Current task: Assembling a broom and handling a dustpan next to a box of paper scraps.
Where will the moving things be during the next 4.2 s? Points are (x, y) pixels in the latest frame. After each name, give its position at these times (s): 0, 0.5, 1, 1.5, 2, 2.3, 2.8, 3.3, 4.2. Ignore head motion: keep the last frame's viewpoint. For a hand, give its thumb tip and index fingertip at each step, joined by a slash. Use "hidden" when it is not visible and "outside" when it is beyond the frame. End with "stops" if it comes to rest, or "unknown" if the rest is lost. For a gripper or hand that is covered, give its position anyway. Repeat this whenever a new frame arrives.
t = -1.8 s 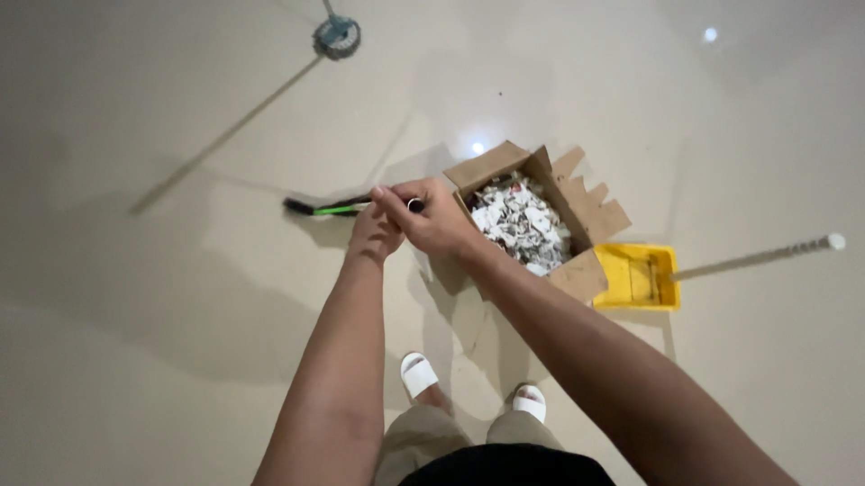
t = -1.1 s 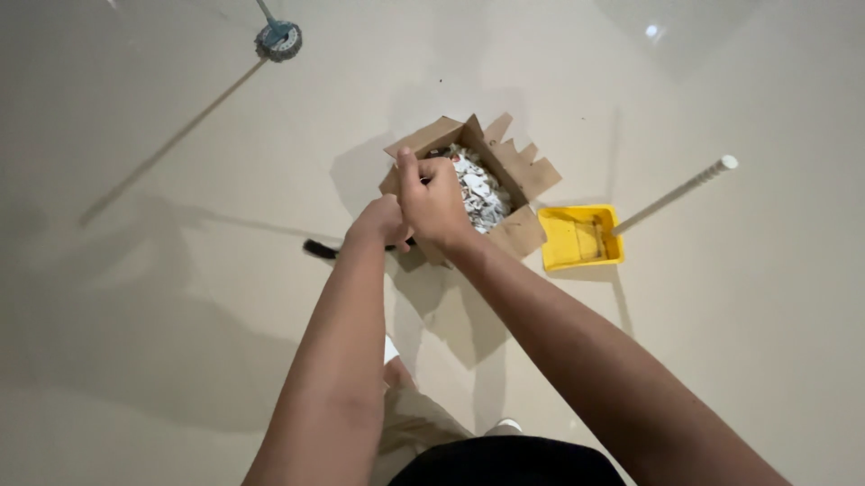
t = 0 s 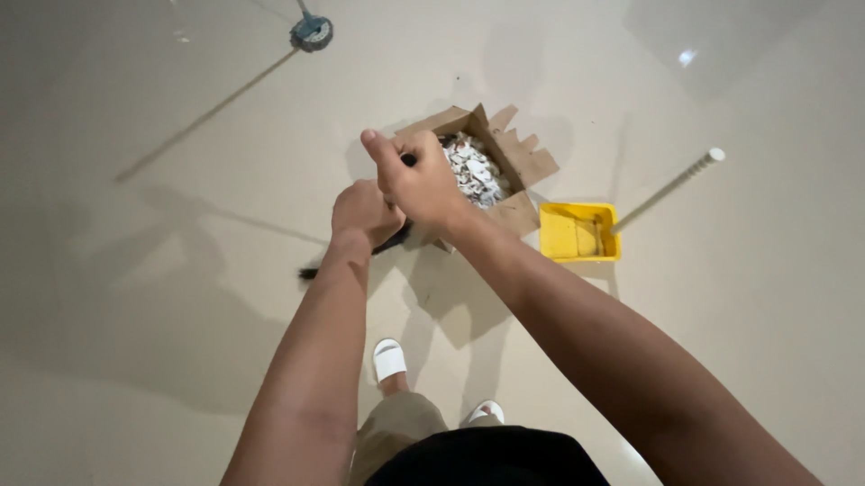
green broom with black bristles: (384, 243) (299, 191) (388, 251) (407, 287) (244, 197) (225, 157) (242, 173) (358, 244) (327, 332)
left hand: (393, 204)/(389, 210) (368, 170)/(370, 173) (421, 199)/(425, 204) (423, 217)/(416, 226) (314, 156)/(316, 173) (294, 159)/(294, 174) (311, 178)/(311, 188) (387, 216)/(390, 222) (337, 266)/(334, 273)
right hand: (368, 133)/(392, 189) (330, 145)/(351, 184) (381, 138)/(395, 183) (392, 142)/(409, 196) (265, 118)/(285, 156) (244, 119)/(261, 145) (265, 125)/(282, 155) (349, 156)/(364, 189) (280, 257)/(311, 280)

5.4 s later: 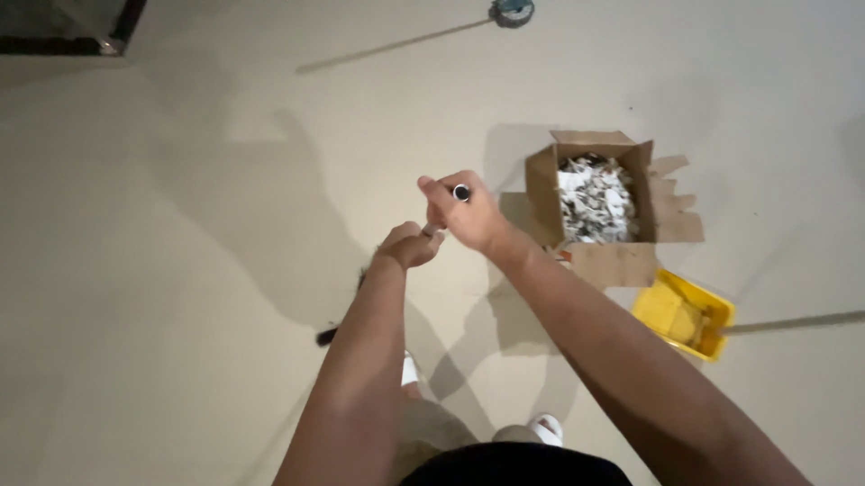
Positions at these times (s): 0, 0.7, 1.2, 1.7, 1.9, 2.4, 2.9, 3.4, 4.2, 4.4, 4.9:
green broom with black bristles: (361, 286) (626, 258) (474, 269) (456, 148) (472, 120) (498, 159) (542, 287) (655, 395) (634, 324) (614, 340) (713, 427)
left hand: (441, 234)/(421, 238) (609, 258)/(585, 258) (533, 215)/(514, 214) (503, 162)/(495, 172) (507, 165)/(505, 171) (558, 192)/(544, 192) (612, 275)/(614, 272) (664, 347)/(655, 347) (683, 347)/(664, 337) (700, 359)/(688, 351) (746, 386)/(729, 371)
right hand: (420, 179)/(434, 217) (652, 209)/(656, 245) (596, 174)/(597, 216) (527, 114)/(524, 145) (533, 114)/(528, 142) (592, 140)/(573, 170) (685, 236)/(657, 275) (801, 339)/(760, 378) (801, 356)/(754, 383) (826, 360)/(780, 391) outside/(864, 435)

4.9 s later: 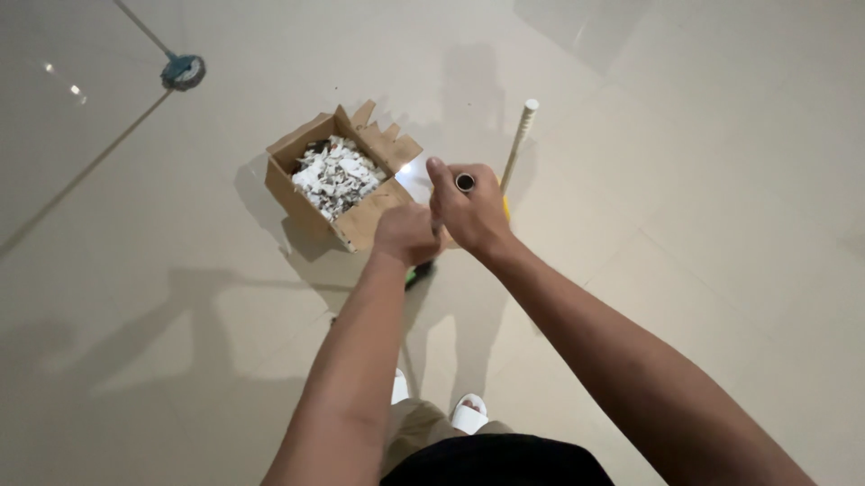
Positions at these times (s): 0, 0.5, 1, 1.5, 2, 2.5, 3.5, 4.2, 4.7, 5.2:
green broom with black bristles: (412, 275) (247, 319) (215, 314) (225, 295) (247, 261) (248, 257) (157, 185) (188, 238) (327, 291) (301, 274)
left hand: (439, 228)/(431, 227) (317, 234)/(319, 240) (282, 257)/(282, 265) (291, 239)/(290, 249) (300, 216)/(300, 227) (293, 215)/(295, 227) (231, 196)/(230, 205) (270, 204)/(272, 205) (343, 245)/(332, 236) (306, 221)/(302, 218)
right hand: (431, 159)/(439, 210) (279, 184)/(301, 227) (228, 220)/(255, 251) (239, 198)/(261, 224) (257, 163)/(281, 187) (247, 160)/(277, 185) (158, 158)/(172, 173) (209, 162)/(226, 184) (298, 188)/(310, 212) (251, 172)/(281, 210)

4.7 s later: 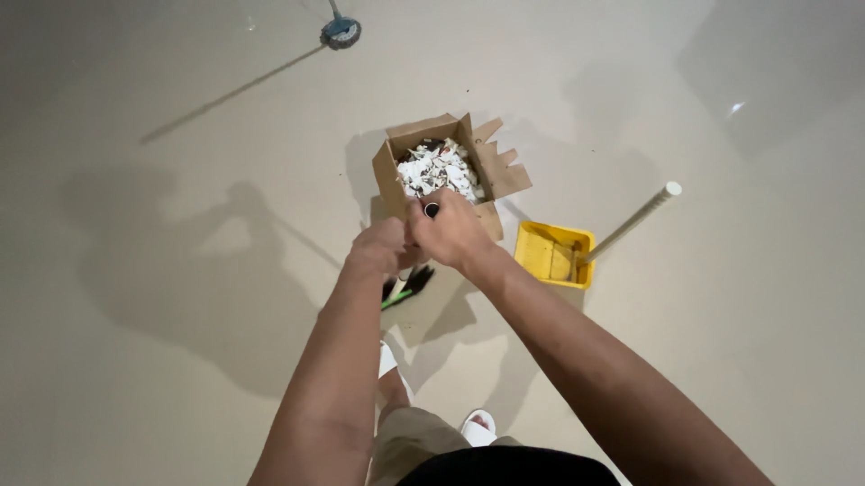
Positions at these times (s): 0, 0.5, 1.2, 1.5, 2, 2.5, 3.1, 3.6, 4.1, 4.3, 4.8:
green broom with black bristles: (393, 298) (380, 281) (250, 144) (263, 113) (277, 135) (349, 236) (341, 302) (148, 305) (59, 303) (48, 294) (35, 213)
left hand: (423, 256)/(415, 242) (401, 227)/(398, 221) (327, 148)/(319, 159) (328, 136)/(327, 144) (349, 167)/(351, 165) (388, 216)/(395, 214) (378, 247)/(378, 244) (255, 231)/(256, 241) (173, 227)/(180, 236) (152, 225)/(163, 226) (136, 151)/(143, 160)
right hand: (409, 200)/(410, 225) (379, 181)/(389, 222) (281, 93)/(291, 116) (280, 93)/(289, 105) (300, 100)/(308, 128) (346, 146)/(356, 180) (336, 192)/(349, 236) (171, 185)/(203, 227) (66, 183)/(102, 219) (55, 172)/(96, 208) (36, 88)/(72, 128)

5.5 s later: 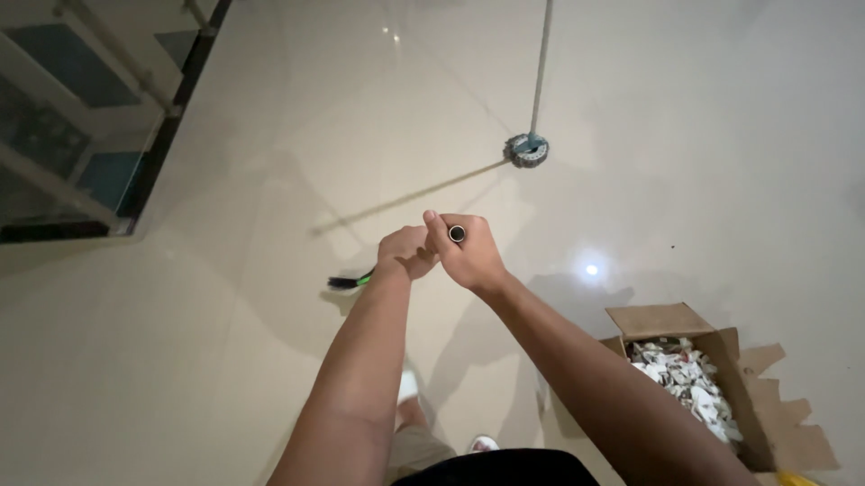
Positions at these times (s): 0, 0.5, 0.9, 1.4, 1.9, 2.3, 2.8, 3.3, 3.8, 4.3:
green broom with black bristles: (364, 278) (373, 167) (415, 113) (454, 130) (446, 209) (509, 335) (509, 337) (369, 186) (366, 147) (366, 183)
left hand: (433, 249)/(427, 254) (429, 172)/(428, 180) (463, 144)/(459, 154) (501, 183)/(490, 181) (539, 224)/(522, 231) (577, 320)/(555, 306) (570, 289)/(553, 297) (439, 193)/(428, 203) (412, 186)/(410, 189) (419, 209)/(425, 215)
right hand: (428, 213)/(433, 247) (422, 120)/(421, 150) (457, 97)/(452, 118) (499, 126)/(491, 149) (548, 165)/(536, 198) (598, 244)/(580, 283) (587, 225)/(570, 269) (424, 140)/(423, 174) (381, 136)/(384, 144) (406, 152)/(407, 185)

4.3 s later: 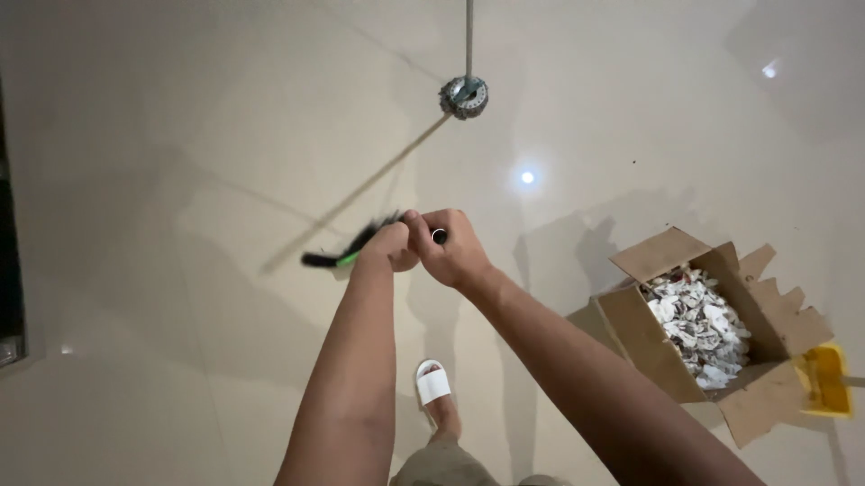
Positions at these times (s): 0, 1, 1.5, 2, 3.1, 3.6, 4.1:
green broom with black bristles: (353, 251) outside (447, 475) (301, 321) (323, 337) (524, 476) outside
left hand: (419, 250)/(423, 250) (632, 420)/(615, 405) (508, 380)/(503, 383) (373, 298)/(372, 304) (390, 286)/(384, 294) (537, 387)/(519, 385) (588, 421)/(572, 424)
right hand: (408, 214)/(418, 250) (688, 409)/(677, 419) (553, 407)/(555, 434) (354, 320)/(360, 332) (370, 282)/(382, 309) (551, 393)/(558, 424) outside

